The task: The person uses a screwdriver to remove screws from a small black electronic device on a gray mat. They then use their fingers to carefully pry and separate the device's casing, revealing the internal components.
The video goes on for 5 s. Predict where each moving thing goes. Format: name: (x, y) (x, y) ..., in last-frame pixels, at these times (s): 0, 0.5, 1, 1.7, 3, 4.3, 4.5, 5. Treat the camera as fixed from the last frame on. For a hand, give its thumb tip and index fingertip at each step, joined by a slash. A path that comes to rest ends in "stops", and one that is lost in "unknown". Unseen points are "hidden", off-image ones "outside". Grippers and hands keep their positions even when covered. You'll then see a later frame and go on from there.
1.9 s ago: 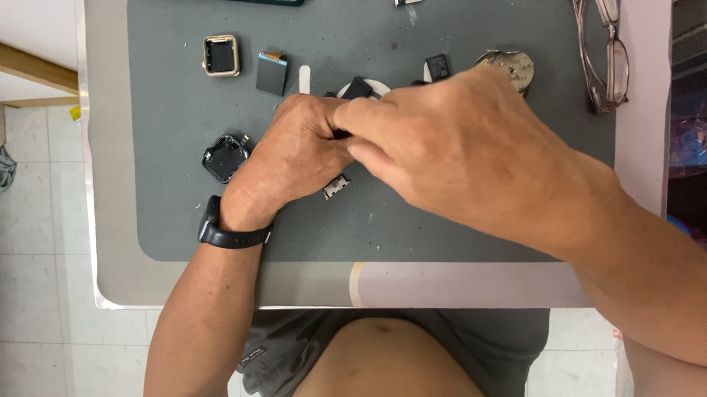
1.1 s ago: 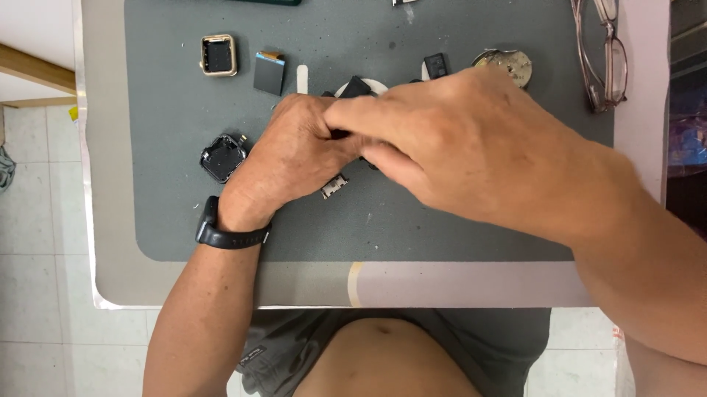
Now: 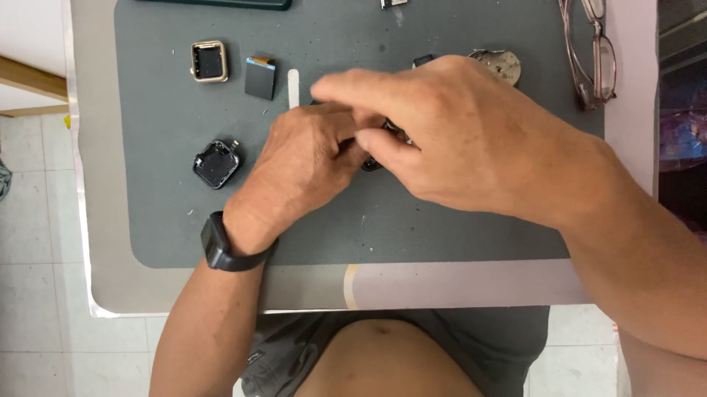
small black electronic device: (376, 157) (368, 158) (361, 160) (362, 153) hidden hidden hidden hidden
left hand: (353, 141)/(367, 144) (325, 143)/(319, 144) (354, 134)/(327, 148) (359, 133)/(330, 147) (336, 146)/(332, 155) (340, 138)/(326, 150) (335, 139)/(326, 149) (341, 138)/(327, 147)
right hand: (374, 125)/(333, 119) (355, 130)/(302, 120) (368, 148)/(335, 136) (369, 146)/(330, 125) (370, 150)/(322, 159) (372, 142)/(342, 152) (364, 136)/(336, 146) (358, 128)/(355, 141)

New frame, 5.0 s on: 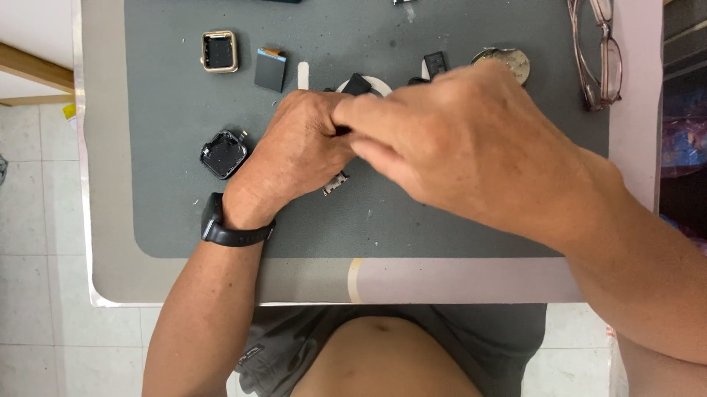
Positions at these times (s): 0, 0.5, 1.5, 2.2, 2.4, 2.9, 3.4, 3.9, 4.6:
left hand: (350, 132)/(337, 140) (363, 133)/(351, 144) (339, 138)/(341, 144) (340, 136)/(332, 139) (342, 131)/(340, 141) (346, 132)/(340, 142) (359, 129)/(348, 140) (346, 131)/(347, 141) (349, 136)/(367, 134)
right hand: (371, 120)/(369, 132) (393, 116)/(372, 129) (367, 126)/(368, 143) (364, 114)/(373, 136) (375, 166)/(316, 142) (377, 130)/(351, 141) (380, 110)/(374, 122) (378, 132)/(342, 139) (380, 140)/(344, 151)

